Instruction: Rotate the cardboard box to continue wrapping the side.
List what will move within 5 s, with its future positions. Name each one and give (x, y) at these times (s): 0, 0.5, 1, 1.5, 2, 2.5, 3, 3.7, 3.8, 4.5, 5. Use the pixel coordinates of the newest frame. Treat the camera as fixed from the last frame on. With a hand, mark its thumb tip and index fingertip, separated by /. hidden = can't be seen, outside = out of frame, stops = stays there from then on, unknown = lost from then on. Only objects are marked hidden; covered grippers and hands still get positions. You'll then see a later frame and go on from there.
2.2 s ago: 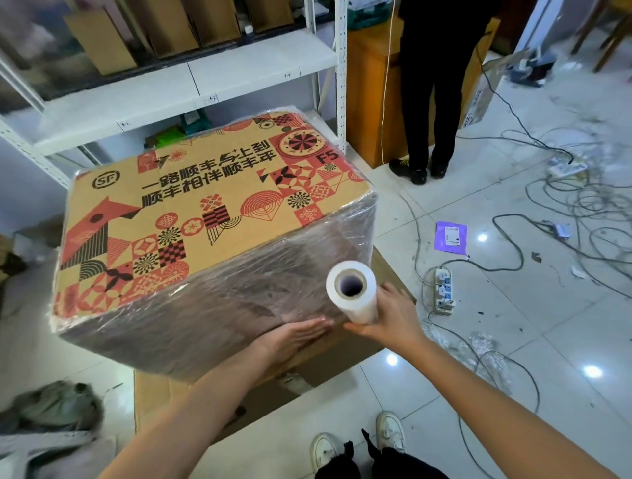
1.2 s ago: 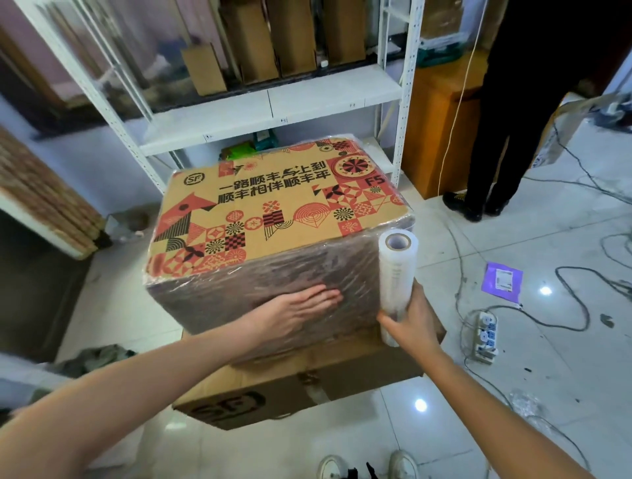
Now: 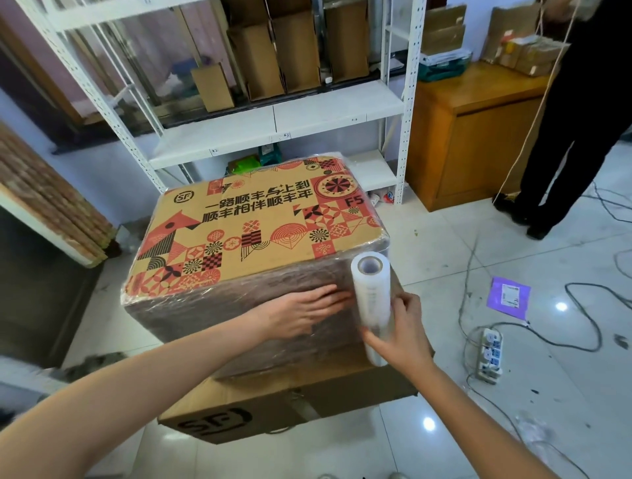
roll of clear stretch film: (373, 304) (383, 307) (399, 303) (408, 282) (409, 280) (405, 280) (404, 281) (410, 266) stops
left hand: (314, 320)/(340, 297) (314, 316)/(344, 300) (309, 313)/(344, 306) (313, 308)/(345, 294) (342, 294)/(367, 262) (344, 289)/(364, 253) (354, 306)/(382, 281) (343, 321)/(372, 304) (340, 324)/(369, 307) (343, 343)/(378, 333) (364, 336)/(386, 322)
right hand: (357, 328)/(385, 299) (357, 324)/(381, 289) (373, 322)/(381, 288) (381, 293)/(400, 261) (394, 291)/(392, 263) (389, 288)/(388, 262) (394, 304)/(391, 271) (396, 296)/(400, 266) (393, 296)/(397, 267) (400, 294)/(396, 273) (405, 301)/(397, 282)

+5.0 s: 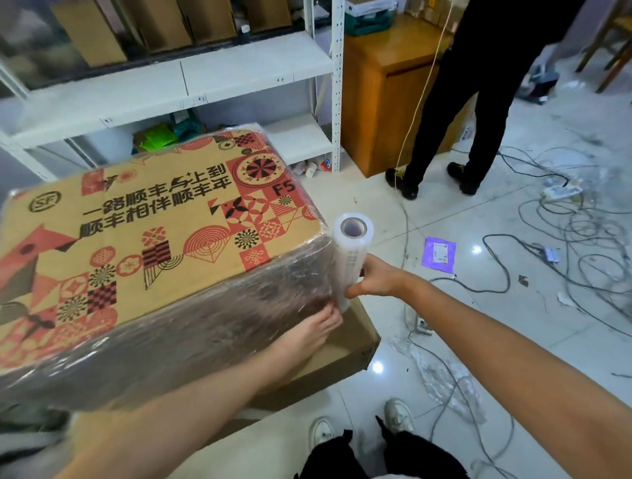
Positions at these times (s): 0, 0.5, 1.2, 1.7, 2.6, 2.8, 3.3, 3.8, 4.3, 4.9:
roll of clear stretch film: (349, 257) (327, 268) (337, 265) (327, 265) (309, 249) (300, 244) (307, 234) (295, 239) (299, 239) (293, 227)
left hand: (310, 334)/(332, 315) (309, 352)/(313, 328) (306, 351)/(311, 317) (320, 328)/(314, 310) (312, 338)/(312, 305) (314, 349)/(314, 316) (316, 360)/(306, 320) (336, 353)/(325, 313) (314, 333)/(314, 319) (347, 347)/(330, 315)
right hand: (349, 294)/(338, 273) (336, 304)/(315, 260) (346, 300)/(315, 264) (349, 289)/(324, 274) (338, 264)/(302, 255) (327, 262)/(294, 246) (330, 255)/(310, 247) (321, 256)/(291, 236) (329, 248)/(303, 246) (322, 245)/(290, 238)

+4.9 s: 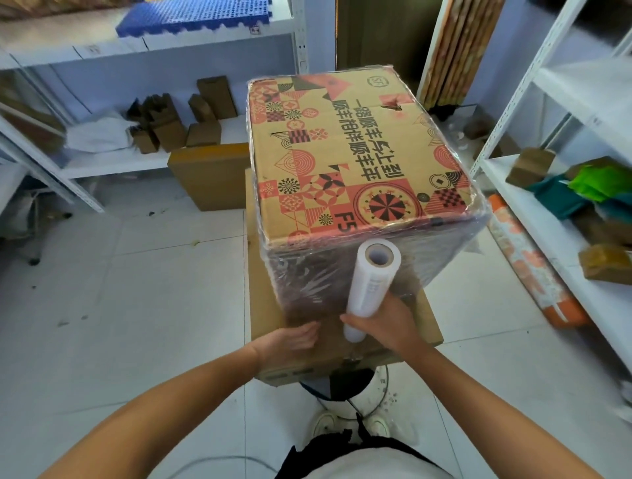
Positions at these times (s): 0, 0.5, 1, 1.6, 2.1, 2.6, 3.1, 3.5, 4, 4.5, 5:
roll of clear stretch film: (369, 287) (363, 288) (359, 287) (370, 290) (377, 290) (375, 294) (400, 284) (410, 290) (409, 270) (412, 286) (431, 270)
left hand: (257, 339)/(296, 333) (287, 332)/(313, 325) (299, 320)/(332, 324) (288, 284)/(327, 274) (285, 270)/(322, 250) (269, 279)/(304, 271) (272, 282)/(313, 273) (316, 316)/(350, 309) (317, 310)/(354, 297) (322, 302)/(359, 308) (317, 313)/(357, 307)
right hand: (339, 317)/(362, 286) (333, 314)/(360, 283) (347, 322)/(364, 284) (348, 318)/(374, 292) (352, 315)/(374, 286) (354, 317)/(366, 280) (369, 295)/(397, 272) (388, 318)/(395, 290) (385, 292)/(415, 268) (398, 313)/(401, 279) (409, 302)/(423, 274)

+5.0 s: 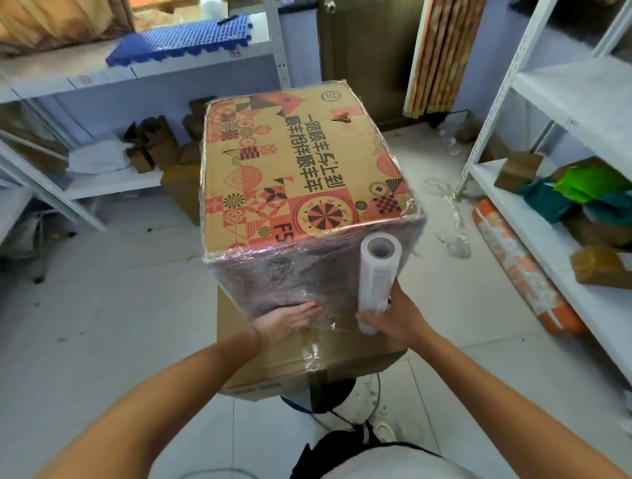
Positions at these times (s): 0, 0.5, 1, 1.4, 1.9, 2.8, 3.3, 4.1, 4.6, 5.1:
roll of clear stretch film: (376, 279) (385, 288) (392, 276) (392, 277) (393, 271) (387, 290) (393, 273) (405, 265) stops
left hand: (276, 324)/(316, 317) (304, 323)/(340, 319) (323, 331)/(349, 325) (313, 316)/(355, 322) (319, 314)/(353, 318) (303, 318)/(341, 328) (299, 317)/(334, 320) (312, 318)/(348, 317) (331, 323)/(358, 320) (330, 298)/(371, 289)
right hand: (353, 312)/(370, 283) (367, 308)/(385, 281) (364, 302)/(387, 272) (371, 305)/(388, 278) (361, 295)/(386, 266) (364, 322)/(380, 290) (362, 302)/(377, 272) (381, 295)/(390, 267) (386, 292)/(393, 267) (385, 289)/(388, 266)

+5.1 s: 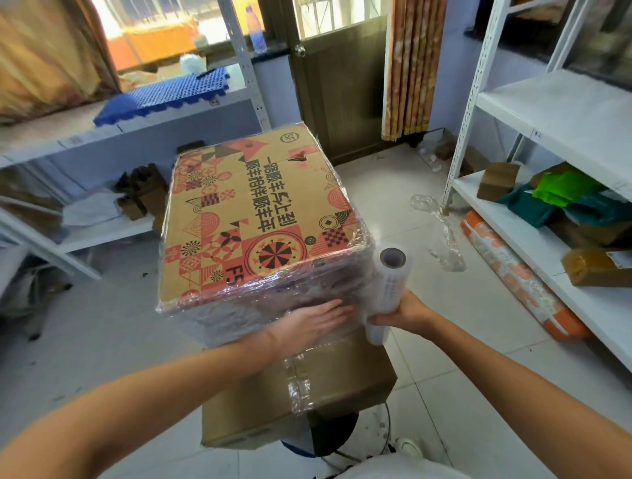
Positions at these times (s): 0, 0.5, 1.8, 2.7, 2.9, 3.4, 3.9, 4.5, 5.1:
roll of clear stretch film: (386, 292) (389, 290) (384, 283) (387, 266) stops
left hand: (314, 333)/(353, 321) (308, 319)/(345, 302) (311, 307)/(346, 286) (315, 323)/(343, 310) (310, 324)/(350, 306) (330, 309)/(372, 299) (340, 296)/(369, 265) (341, 332)/(375, 317) (364, 342)/(388, 322)
right hand: (367, 319)/(367, 295) (369, 314)/(374, 290) (365, 305)/(374, 270) (372, 287)/(371, 259) (373, 286)/(373, 259) (384, 285)/(377, 271) (384, 284)/(376, 268) (389, 286)/(380, 268) (381, 288)/(379, 271)

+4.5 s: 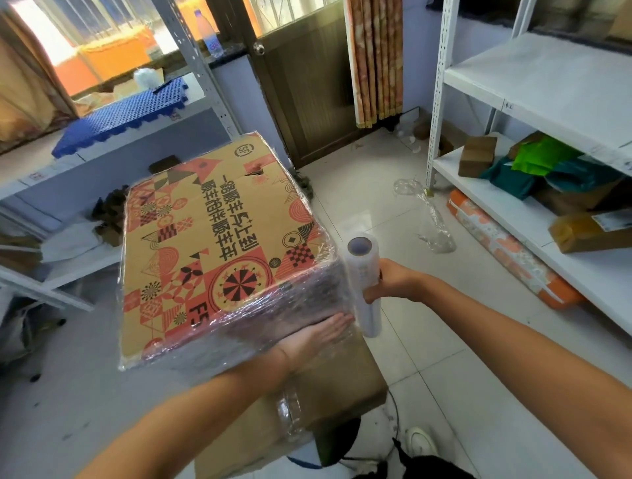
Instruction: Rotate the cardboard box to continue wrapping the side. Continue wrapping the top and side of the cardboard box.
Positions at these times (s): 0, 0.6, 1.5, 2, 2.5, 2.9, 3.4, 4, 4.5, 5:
roll of clear stretch film: (364, 282) (360, 281) (326, 316) (340, 326) (339, 324) (340, 318) (341, 317) (335, 320) (324, 311) (323, 304)
left hand: (324, 350)/(356, 332) (347, 360)/(368, 336) (255, 314)/(237, 289) (301, 310)/(261, 303) (301, 300)/(257, 296) (302, 303)/(257, 297) (315, 310)/(260, 298) (311, 297)/(257, 298) (290, 299)/(245, 296) (290, 300)/(247, 295)
right hand: (361, 301)/(351, 283) (355, 304)/(350, 286) (313, 337)/(311, 310) (346, 352)/(320, 320) (351, 355)/(320, 323) (353, 348)/(320, 320) (356, 348)/(327, 326) (362, 341)/(328, 330) (353, 331)/(330, 319) (350, 326)/(324, 317)

